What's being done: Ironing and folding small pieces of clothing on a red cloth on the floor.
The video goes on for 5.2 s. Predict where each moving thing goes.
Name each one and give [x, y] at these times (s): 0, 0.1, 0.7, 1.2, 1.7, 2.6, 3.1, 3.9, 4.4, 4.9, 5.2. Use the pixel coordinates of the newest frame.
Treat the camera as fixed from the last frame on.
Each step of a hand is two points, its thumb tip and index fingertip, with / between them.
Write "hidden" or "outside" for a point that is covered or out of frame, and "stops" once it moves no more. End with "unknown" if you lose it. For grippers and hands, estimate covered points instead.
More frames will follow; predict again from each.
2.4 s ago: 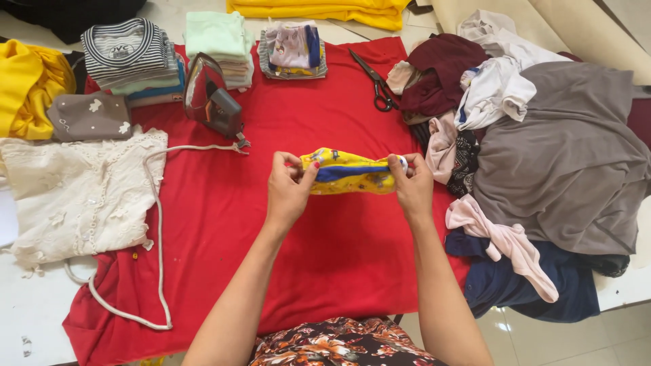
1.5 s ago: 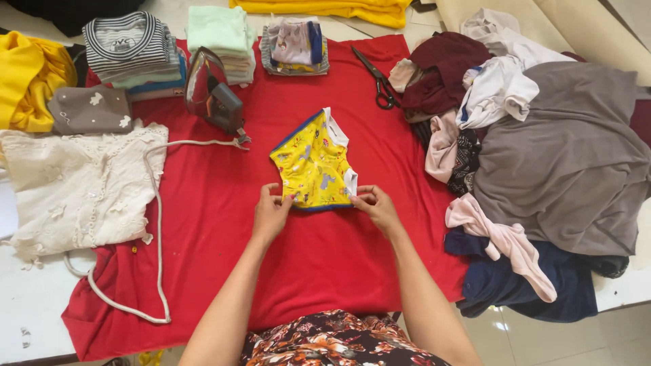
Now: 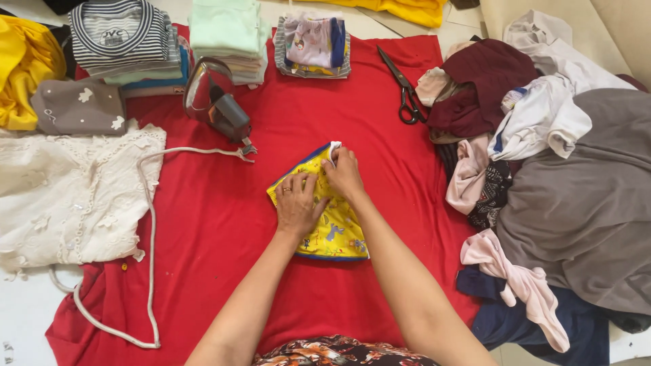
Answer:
yellow printed shorts with blue and white trim: [325, 208] [326, 206] [312, 188] [306, 189] [306, 208] [302, 237] [287, 259] [235, 251] stops
clothes iron with cord: [217, 102] [217, 102] [217, 102] [217, 102] [217, 102] [217, 102] [217, 102] [217, 102] [306, 179] [319, 201] [322, 226]
left hand: [328, 201]/[316, 175] [331, 201]/[309, 170] [289, 180]/[278, 163] [291, 169]/[275, 161] [287, 219]/[274, 225] [285, 214]/[286, 209] [286, 214]/[258, 199] [274, 223]/[265, 206] [232, 211]/[194, 184] [294, 232]/[284, 228] [285, 221]/[281, 227]
right hand: [326, 160]/[336, 155] [326, 157]/[335, 156] [329, 168]/[330, 158] [298, 207]/[309, 172] [363, 207]/[378, 213] [351, 215]/[355, 217] [343, 224]/[364, 201] [251, 130]/[273, 106] [310, 152]/[313, 168] [306, 177]/[325, 188] [307, 209]/[328, 218]

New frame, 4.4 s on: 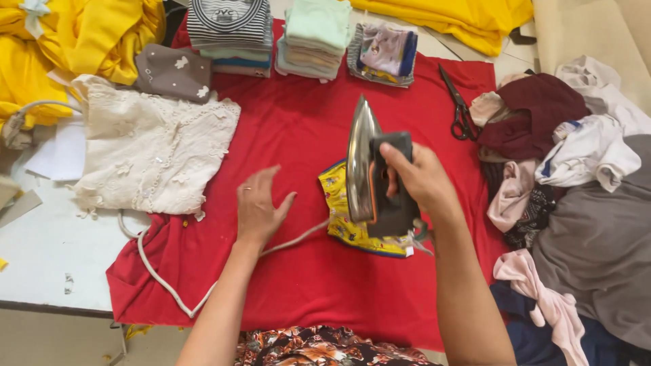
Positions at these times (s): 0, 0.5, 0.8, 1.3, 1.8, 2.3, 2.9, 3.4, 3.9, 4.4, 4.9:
yellow printed shorts with blue and white trim: [351, 216] [351, 216] [351, 216] [351, 216] [351, 216] [389, 202] [376, 174] [370, 164] [369, 174] stops
clothes iron with cord: [378, 171] [370, 198] [369, 222] [371, 212] [405, 241] [465, 266] [465, 266] [465, 266] [465, 266] [432, 248] [355, 174]
left hand: [290, 192]/[265, 160] [338, 224]/[327, 219] [330, 212]/[324, 218] [340, 219]/[323, 210] [337, 217]/[322, 210] [331, 237]/[334, 221] [332, 182]/[328, 185] [337, 172]/[320, 162] [362, 192]/[356, 162] [312, 188]/[303, 174] [322, 177]/[311, 167]
right hand: [385, 147]/[382, 163] [362, 173]/[375, 188] [358, 204]/[375, 216] [365, 193]/[380, 198] [407, 223]/[422, 231] [406, 255]/[417, 231] [392, 155]/[396, 154] [386, 146]/[399, 148] [405, 195]/[437, 165] [432, 236]/[443, 247] [355, 153]/[372, 160]

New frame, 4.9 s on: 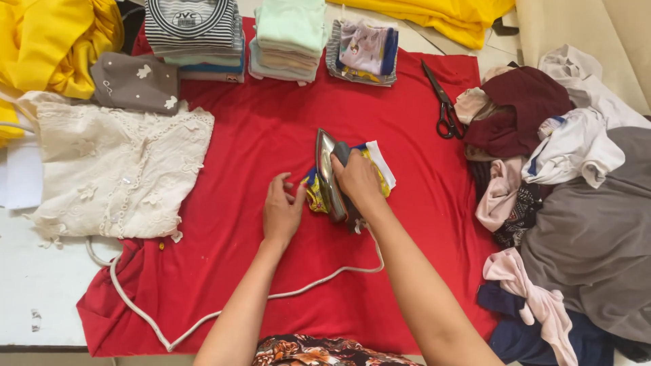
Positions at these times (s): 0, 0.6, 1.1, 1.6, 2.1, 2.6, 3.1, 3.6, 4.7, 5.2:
yellow printed shorts with blue and white trim: [348, 181] [341, 176] [350, 87] [327, 166] [325, 162] [325, 162] [324, 192] [332, 181] [325, 178] [325, 178]
clothes iron with cord: [336, 178] [391, 185] [423, 218] [384, 205] [321, 178] [346, 173] [415, 223] [425, 223] [425, 223] [347, 202]
left hand: [300, 185]/[289, 175] [313, 188]/[298, 175] [358, 137]/[347, 116] [293, 223]/[305, 199] [301, 212]/[302, 189] [300, 214]/[307, 195] [309, 226]/[306, 219] [328, 173]/[323, 173] [284, 183]/[266, 163] [255, 189]/[254, 181]
right hand: [334, 157]/[352, 162] [392, 162]/[412, 168] [428, 195]/[439, 210] [385, 191]/[396, 192] [311, 163]/[330, 159] [342, 156]/[361, 155] [390, 229]/[417, 186] [344, 179]/[348, 180] [397, 196]/[444, 175] [338, 194]/[362, 191]

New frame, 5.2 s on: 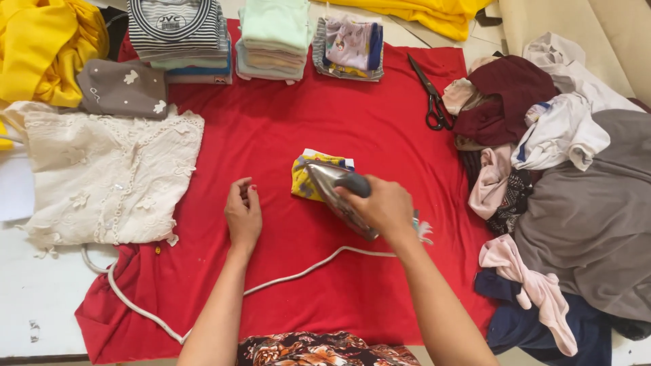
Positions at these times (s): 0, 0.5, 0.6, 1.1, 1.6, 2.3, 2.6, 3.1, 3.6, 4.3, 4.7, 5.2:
yellow printed shorts with blue and white trim: [317, 175] [317, 175] [317, 175] [329, 178] [338, 119] [364, 58] [386, 85] [367, 99] [367, 99] [337, 124] hidden hidden
clothes iron with cord: [345, 198] [324, 197] [336, 207] [411, 225] [406, 219] stops
folded lilac printed shorts with blue trim: [352, 45] [352, 45] [352, 45] [352, 45] [352, 45] [352, 45] [352, 45] [351, 39] [357, 68] [363, 127] [341, 118] [332, 118]
yellow printed shorts with blue trim, folded: [349, 70] [349, 70] [349, 70] [349, 70] [349, 70] [349, 70] [349, 70] [349, 70] [349, 70] [349, 70] [349, 70] [348, 50]
left hand: [254, 189]/[252, 181] [248, 187]/[249, 184] [249, 185]/[250, 183] [314, 176]/[291, 163] [328, 122]/[319, 120] [353, 56]/[352, 61] [339, 51]/[318, 46] [342, 44]/[325, 42] [307, 47]/[356, 50] [358, 139]/[357, 140] [343, 118]/[331, 113] [324, 119]/[320, 115]
right hand: [336, 191]/[359, 187] [310, 195]/[338, 189] [322, 204]/[349, 201] [398, 202]/[424, 198] [350, 126]/[355, 121] [364, 71]/[361, 65] [380, 99]/[375, 96] [348, 87]/[349, 57] [380, 68]/[371, 54] [365, 115]/[365, 102] [347, 104]/[352, 93] [353, 70]/[345, 61]

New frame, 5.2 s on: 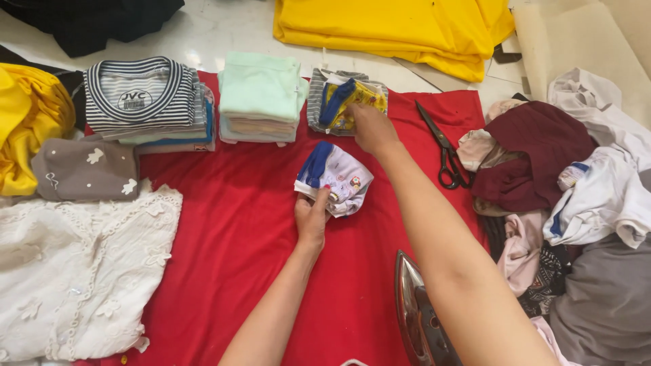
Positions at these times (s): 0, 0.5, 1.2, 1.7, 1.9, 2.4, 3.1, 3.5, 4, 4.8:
clothes iron with cord: [423, 315] [423, 315] [423, 315] [423, 315] [423, 315] [423, 315] [307, 197] [230, 173] [224, 162] [224, 162]
folded lilac printed shorts with blue trim: [335, 179] [332, 187] [332, 201] [342, 120] [342, 123] hidden hidden hidden hidden hidden
yellow printed shorts with blue trim, folded: [351, 104] [333, 141] [327, 170] [333, 98] [337, 100] [363, 100] stops
pale lilac printed shorts with blue and white trim: [598, 197] [598, 197] [598, 197] [598, 197] [598, 197] [598, 197] [598, 197] [598, 197] [598, 197] [466, 246]
left hand: [325, 187]/[320, 179] [320, 181]/[318, 174] [323, 176]/[312, 164] [346, 114]/[343, 114] [347, 115]/[351, 114] [373, 194]/[374, 195] [217, 239]/[209, 239] [154, 248]/[128, 238] [380, 282]/[375, 267] [453, 276]/[456, 244]
right hand: [358, 125]/[347, 115] [342, 154]/[339, 138] [334, 180]/[334, 145] [332, 97]/[330, 64] [335, 103]/[338, 66] [403, 186]/[417, 162] [319, 208]/[340, 195] [249, 182]/[264, 169] [393, 229]/[394, 216] [550, 246]/[532, 250]

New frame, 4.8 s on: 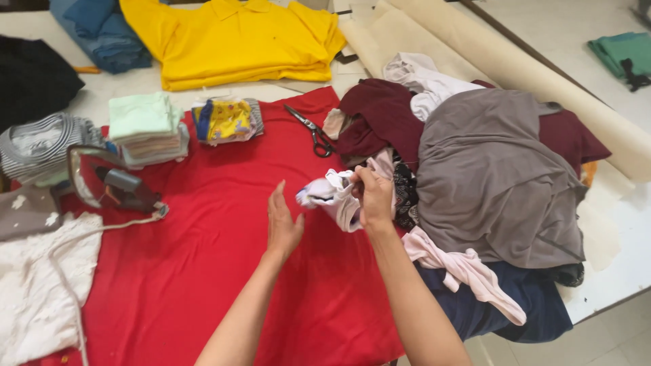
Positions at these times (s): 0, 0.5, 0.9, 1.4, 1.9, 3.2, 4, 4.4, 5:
pale lilac printed shorts with blue and white trim: [336, 198] [282, 224] [271, 238] [266, 266] [264, 248] [278, 238] [262, 254] [224, 212] [253, 233]
left hand: [304, 214]/[287, 186] [263, 211]/[274, 211] [230, 225]/[258, 223] [256, 313]/[254, 273] [255, 246]/[249, 235] [276, 280]/[267, 281] [189, 257]/[192, 244] [199, 248]/[190, 237] [204, 284]/[201, 272]
right hand: [360, 169]/[353, 176] [274, 227]/[277, 211] [273, 240]/[263, 242] [273, 290]/[274, 293] [286, 329]/[300, 296] [283, 240]/[285, 236] [283, 247]/[286, 237] [264, 199]/[256, 190] [293, 277]/[279, 265]

